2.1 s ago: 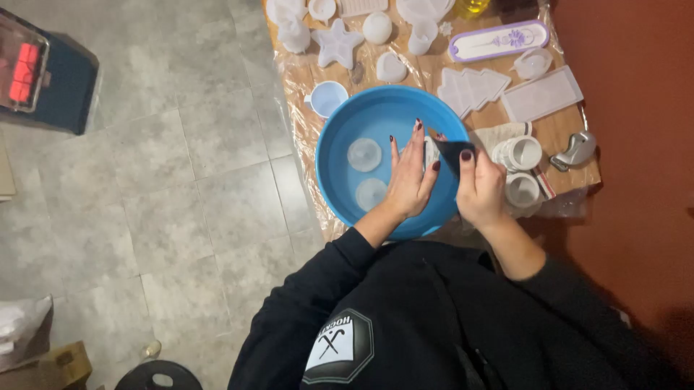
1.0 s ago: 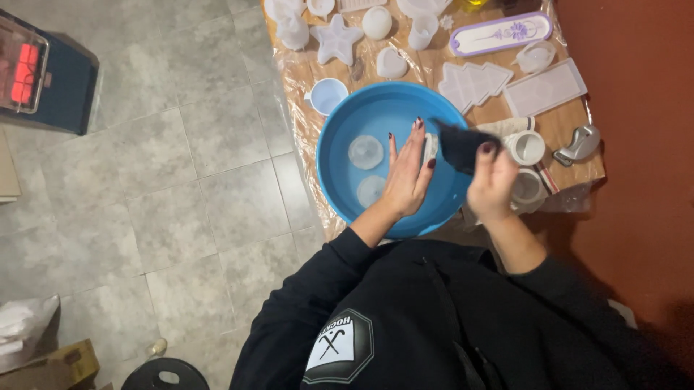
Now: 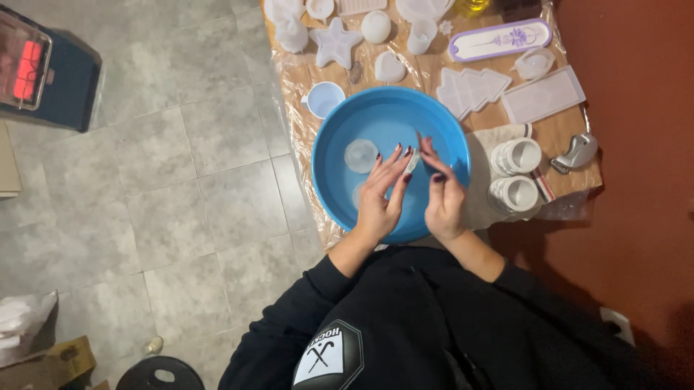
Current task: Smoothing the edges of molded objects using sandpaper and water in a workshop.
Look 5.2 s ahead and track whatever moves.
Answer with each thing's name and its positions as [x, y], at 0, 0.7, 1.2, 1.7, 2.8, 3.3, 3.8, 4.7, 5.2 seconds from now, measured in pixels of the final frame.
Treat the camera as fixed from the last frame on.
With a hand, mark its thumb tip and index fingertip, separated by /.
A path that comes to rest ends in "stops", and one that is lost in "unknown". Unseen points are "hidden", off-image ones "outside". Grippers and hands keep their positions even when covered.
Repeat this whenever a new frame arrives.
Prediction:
black sandpaper with tan backing: [422, 152] [419, 152] [415, 155] [422, 155] [419, 170] [434, 158] [439, 159] [441, 156] [443, 179]
left hand: [407, 177]/[412, 156] [407, 174]/[412, 151] [406, 175]/[410, 155] [408, 175]/[414, 153] [407, 174]/[413, 156] [424, 172]/[395, 129] [429, 170]/[389, 123] stops
right hand: [434, 173]/[426, 154] [433, 170]/[428, 146] [429, 173]/[422, 149] [437, 167]/[429, 147] [428, 181]/[422, 157] [436, 164]/[423, 140] [440, 166]/[435, 140] [442, 163]/[437, 136] [443, 181]/[438, 155]

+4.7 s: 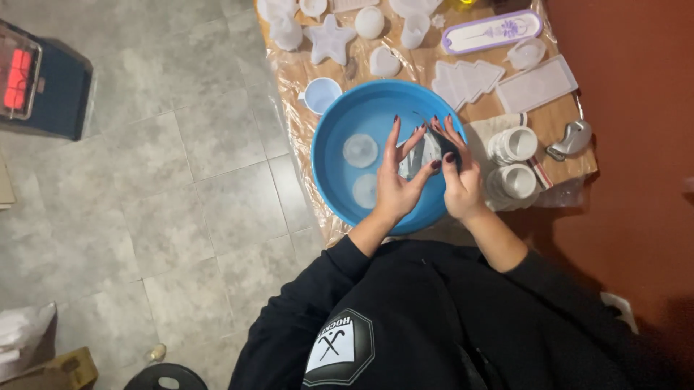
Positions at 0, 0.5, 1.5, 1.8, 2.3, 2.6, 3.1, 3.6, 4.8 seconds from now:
round white molded piece: [421, 156] [419, 158] [423, 159] [424, 159] [424, 160] [422, 158] [424, 159] [418, 158] [447, 133]
black sandpaper with tan backing: [447, 148] [449, 170] [451, 164] [453, 164] [453, 162] [450, 160] [454, 167] [486, 147] [477, 128]
left hand: [437, 166]/[396, 117] [434, 167]/[394, 122] [436, 170]/[396, 124] [439, 169]/[398, 122] [437, 170]/[399, 125] [435, 169]/[397, 124] [438, 169]/[401, 123] [432, 169]/[391, 120] [464, 153]/[445, 107]
right hand: [448, 155]/[442, 129] [449, 173]/[443, 147] [450, 167]/[450, 136] [452, 168]/[453, 137] [452, 164]/[456, 129] [450, 163]/[456, 128] [451, 167]/[467, 131] [497, 150]/[489, 143] [488, 120]/[478, 116]

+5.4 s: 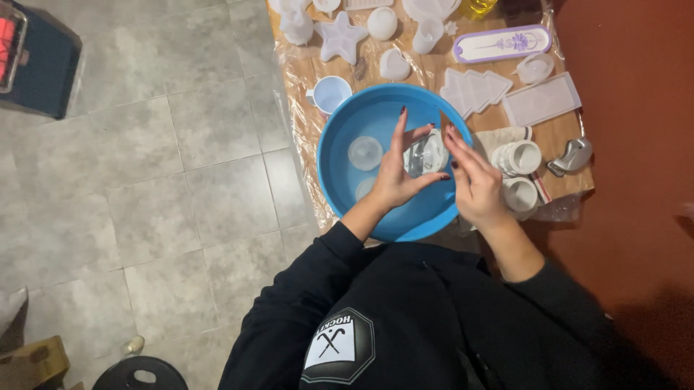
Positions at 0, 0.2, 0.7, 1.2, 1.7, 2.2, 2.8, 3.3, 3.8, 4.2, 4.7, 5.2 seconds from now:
round white molded piece: [427, 154] [422, 153] [414, 149] [423, 146] [422, 144] [425, 152] [413, 142] [423, 150] [413, 142] [418, 144] [417, 150] [429, 159]
black sandpaper with tan backing: [446, 130] [442, 128] [516, 126] [499, 166] [499, 166] [499, 166] [499, 166] [499, 166] [493, 156] [489, 150] [501, 130] [456, 126]
left hand: [447, 179]/[403, 109] [441, 179]/[399, 109] [430, 176]/[394, 109] [436, 172]/[421, 122] [438, 165]/[421, 114] [440, 181]/[438, 124] [420, 165]/[421, 102] [437, 174]/[432, 120] [439, 166]/[419, 120] [441, 167]/[424, 123] [437, 177]/[429, 128] [443, 185]/[441, 125]
right hand: [459, 162]/[448, 136] [453, 163]/[442, 136] [531, 135]/[533, 121] [430, 143]/[425, 146] [447, 129]/[434, 117] [442, 177]/[443, 162] [434, 132]/[425, 142] [439, 129]/[428, 123] [490, 145]/[485, 138] [471, 171]/[468, 151] [535, 142]/[540, 127] [464, 136]/[487, 125]

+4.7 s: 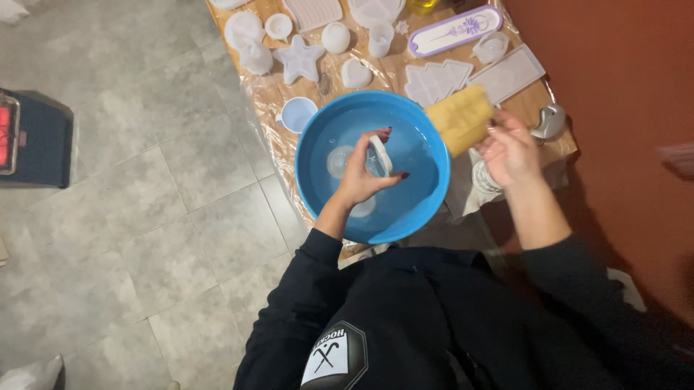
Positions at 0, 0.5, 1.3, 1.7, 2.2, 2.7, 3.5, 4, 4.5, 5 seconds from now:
round white molded piece: [380, 156] [391, 162] [389, 159] [392, 150] stops
black sandpaper with tan backing: [460, 120] [417, 125] [425, 132] [410, 139] [413, 143] [414, 147] [411, 151] [407, 155] [409, 153] [413, 142]
left hand: [404, 178]/[386, 133] [411, 184]/[396, 129] [394, 177]/[399, 135] [383, 151]/[393, 142] [386, 154]/[393, 142] [387, 157]/[392, 143] [390, 159]/[374, 129] [383, 159]/[370, 131] [387, 159]/[376, 131] [388, 159]/[383, 132]
right hand: [497, 125]/[499, 110] [430, 132]/[449, 118] [425, 148]/[415, 134] [409, 151]/[402, 136] [414, 156]/[403, 137] [415, 161]/[404, 147] [411, 153]/[403, 142] [406, 157]/[399, 146] [411, 154]/[402, 144] [414, 154]/[404, 138]

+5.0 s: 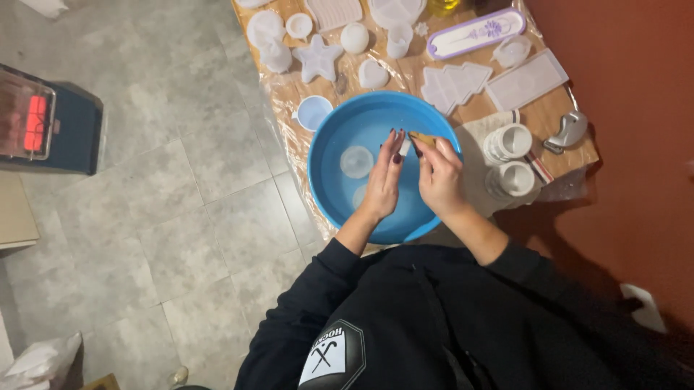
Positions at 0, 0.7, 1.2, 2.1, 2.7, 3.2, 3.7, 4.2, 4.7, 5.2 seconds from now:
black sandpaper with tan backing: [423, 141] [414, 149] [413, 144] [408, 123] [417, 133] [418, 136] [419, 138] [424, 143] [415, 135] [417, 139]
left hand: [398, 157]/[394, 129] [398, 158]/[394, 130] [401, 158]/[397, 131] [419, 160]/[391, 122] [427, 164]/[396, 124] stops
right hand: [424, 153]/[414, 136] [425, 157]/[414, 137] [421, 160]/[407, 145] [421, 139]/[402, 123] [430, 148]/[406, 132] [429, 153]/[409, 136] [432, 157]/[411, 138] stops

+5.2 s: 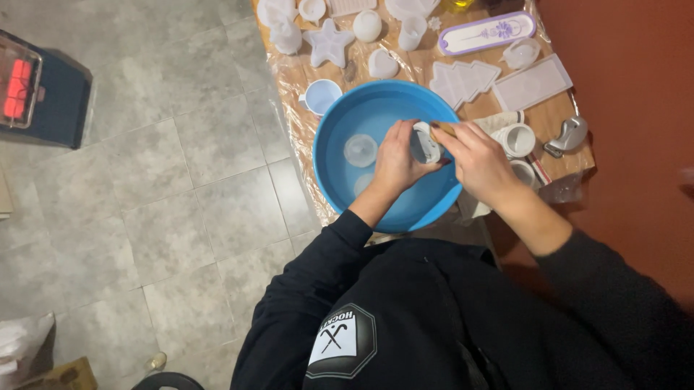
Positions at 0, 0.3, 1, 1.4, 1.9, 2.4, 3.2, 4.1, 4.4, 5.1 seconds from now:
black sandpaper with tan backing: [444, 130] [442, 129] [435, 127] [444, 130] [439, 125] [446, 144] [447, 134] [443, 131] [442, 131] [452, 148]
right hand: [455, 151]/[435, 129] [453, 148]/[433, 129] [449, 144]/[430, 125] [455, 148]/[434, 127] [453, 149]/[432, 128] [456, 163]/[437, 143] [456, 153]/[440, 134] [455, 152]/[437, 133] [454, 153]/[434, 132] [460, 161]/[441, 140]

